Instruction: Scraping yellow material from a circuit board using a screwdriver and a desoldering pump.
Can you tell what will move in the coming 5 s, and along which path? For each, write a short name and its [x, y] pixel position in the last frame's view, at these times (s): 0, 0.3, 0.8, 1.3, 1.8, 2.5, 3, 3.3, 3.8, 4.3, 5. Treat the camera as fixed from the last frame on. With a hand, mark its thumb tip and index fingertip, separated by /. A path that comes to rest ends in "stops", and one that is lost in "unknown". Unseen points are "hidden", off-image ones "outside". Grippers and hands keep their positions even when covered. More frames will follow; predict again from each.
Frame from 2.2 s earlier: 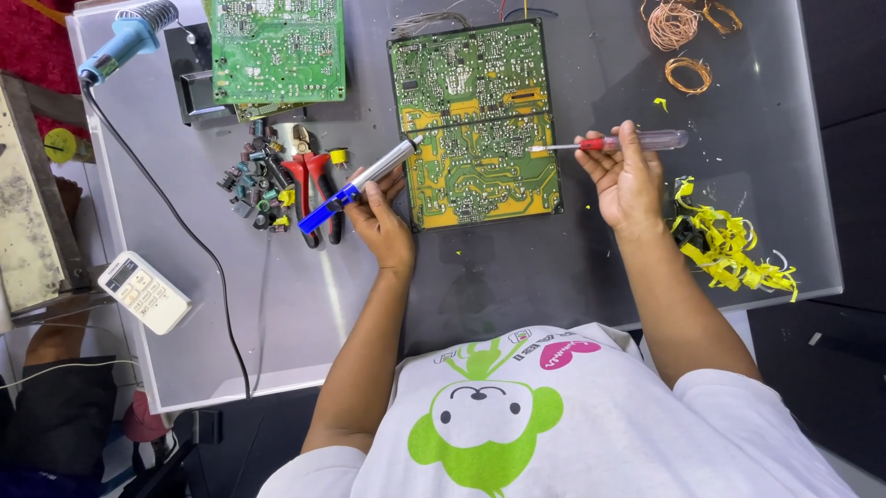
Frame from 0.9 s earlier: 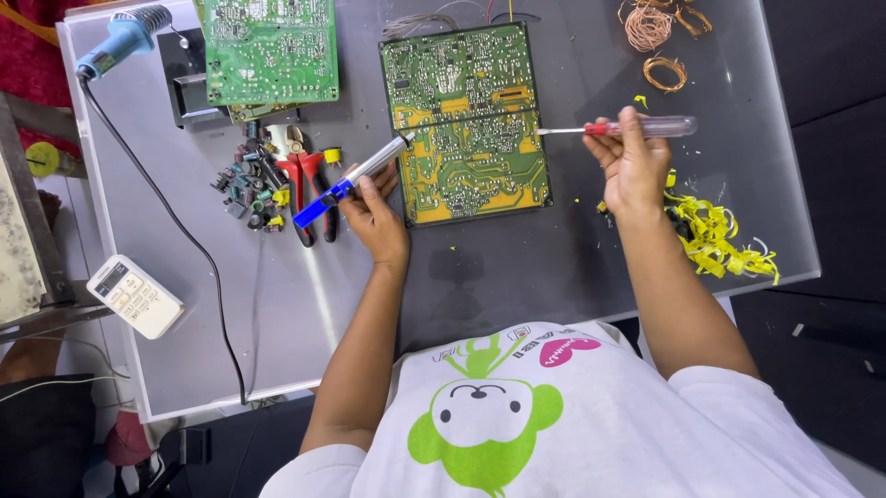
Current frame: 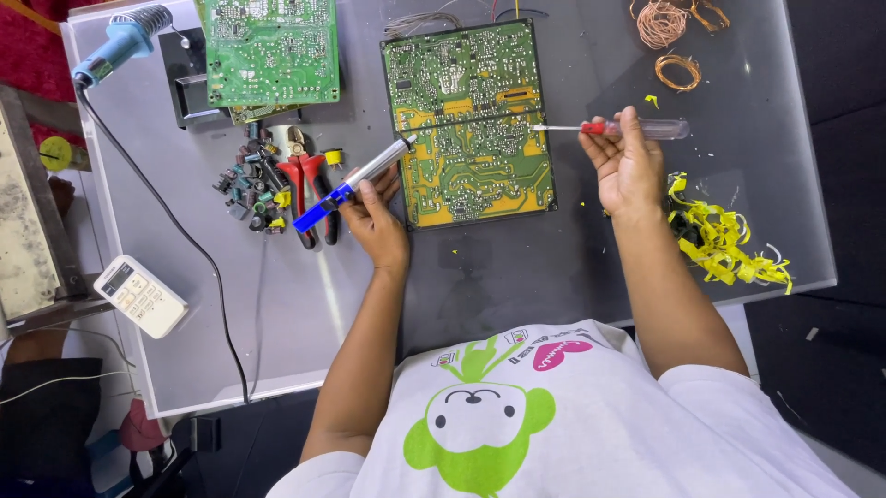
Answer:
screwdriver with clear and red handle: [609, 129] [593, 112] [578, 104] [558, 110] [566, 149] [577, 165] [578, 172] [600, 171] [598, 175] [606, 160] [589, 152]
right hand: [632, 108]/[616, 116] [614, 92]/[602, 99] [594, 84]/[590, 89] [572, 91]/[568, 95] [579, 128]/[574, 133] [590, 145]/[585, 147] [590, 153]/[586, 154] [616, 152]/[610, 154] [613, 158]/[607, 158] [624, 142]/[614, 144] [600, 136]/[601, 134]

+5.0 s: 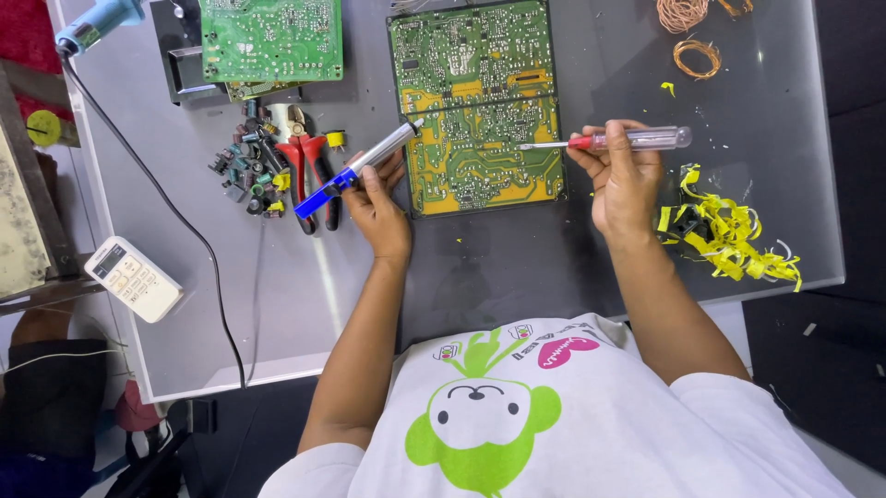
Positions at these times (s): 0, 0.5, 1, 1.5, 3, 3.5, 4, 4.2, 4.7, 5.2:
screwdriver with clear and red handle: [604, 141] [569, 138] [577, 138] [532, 150] [573, 151] [573, 165] [569, 165] [570, 171] [578, 178] [537, 242]
right hand: [617, 125]/[617, 123] [581, 121]/[580, 118] [590, 119]/[587, 119] [535, 132]/[536, 130] [583, 132]/[582, 131] [586, 147]/[581, 145] [582, 148]/[579, 144] [581, 155]/[578, 151] [584, 169]/[586, 157] [525, 256]/[525, 248]

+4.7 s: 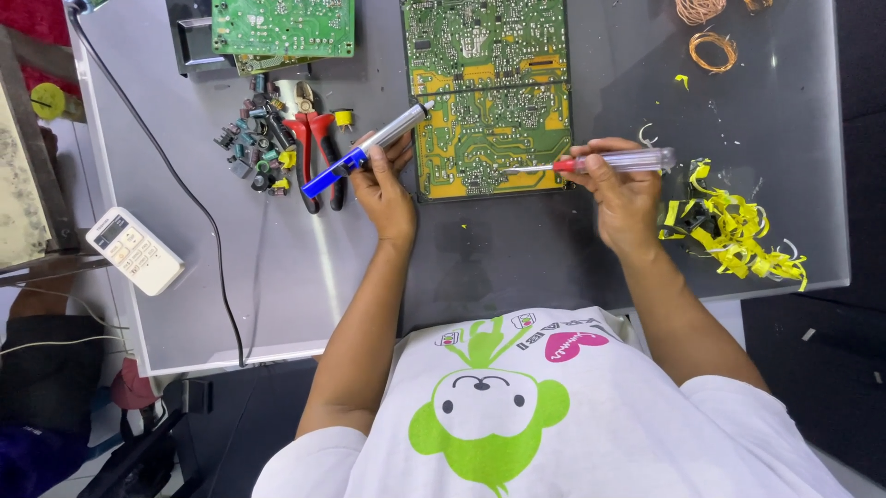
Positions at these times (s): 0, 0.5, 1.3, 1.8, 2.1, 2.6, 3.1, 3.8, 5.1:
screwdriver with clear and red handle: [587, 165] [543, 227] [548, 221] [578, 222] [581, 225] [588, 210] [574, 186] [552, 197] [566, 177]
right hand: [594, 155]/[597, 144] [531, 240]/[531, 232] [539, 234]/[540, 226] [568, 233]/[571, 227] [570, 234]/[573, 230] [576, 217]/[579, 214] [564, 196]/[563, 191] [540, 205]/[538, 200] [552, 184]/[559, 174]

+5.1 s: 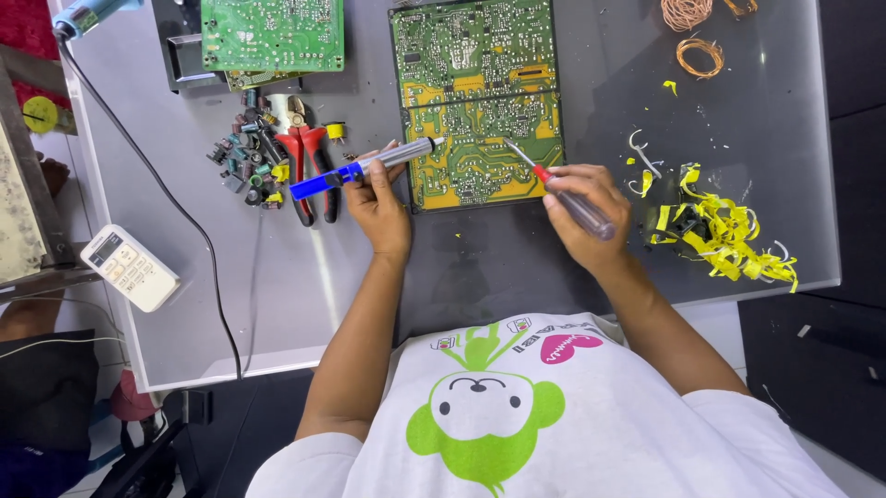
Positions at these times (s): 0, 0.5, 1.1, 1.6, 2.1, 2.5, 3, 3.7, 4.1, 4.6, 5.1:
blue and silver desoldering pump: [365, 166] [350, 151] [387, 100] [405, 91] [423, 93] [404, 119] [378, 93] [403, 100] [444, 113] [402, 116] [385, 100]
screwdriver with clear and red handle: [558, 188] [578, 178] [559, 190] [559, 185] stops
left hand: [375, 162]/[376, 153] [363, 141]/[361, 131] [378, 94]/[389, 72] [419, 86]/[419, 63] [437, 91]/[443, 69] [337, 133]/[432, 137] [360, 69]/[379, 45] [407, 90]/[405, 65] [461, 107]/[454, 71] [334, 131]/[434, 131] [366, 76]/[384, 60]
right hand: [544, 195]/[551, 185] [566, 181]/[574, 174] [549, 205]/[554, 193] stops

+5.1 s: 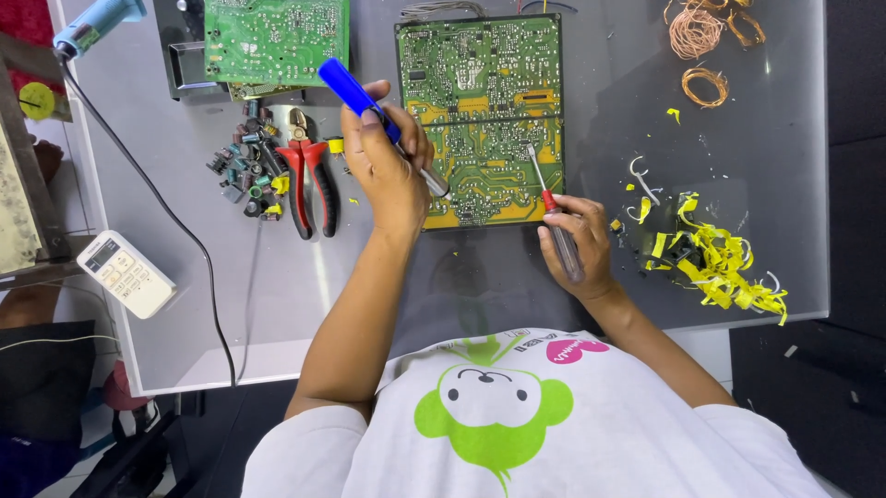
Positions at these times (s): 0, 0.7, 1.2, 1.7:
blue and silver desoldering pump: [388, 131] [413, 125] [426, 135] [395, 140]
left hand: [370, 108]/[387, 92] [429, 119]/[419, 92] [433, 137]/[450, 113] [383, 115]/[399, 101]

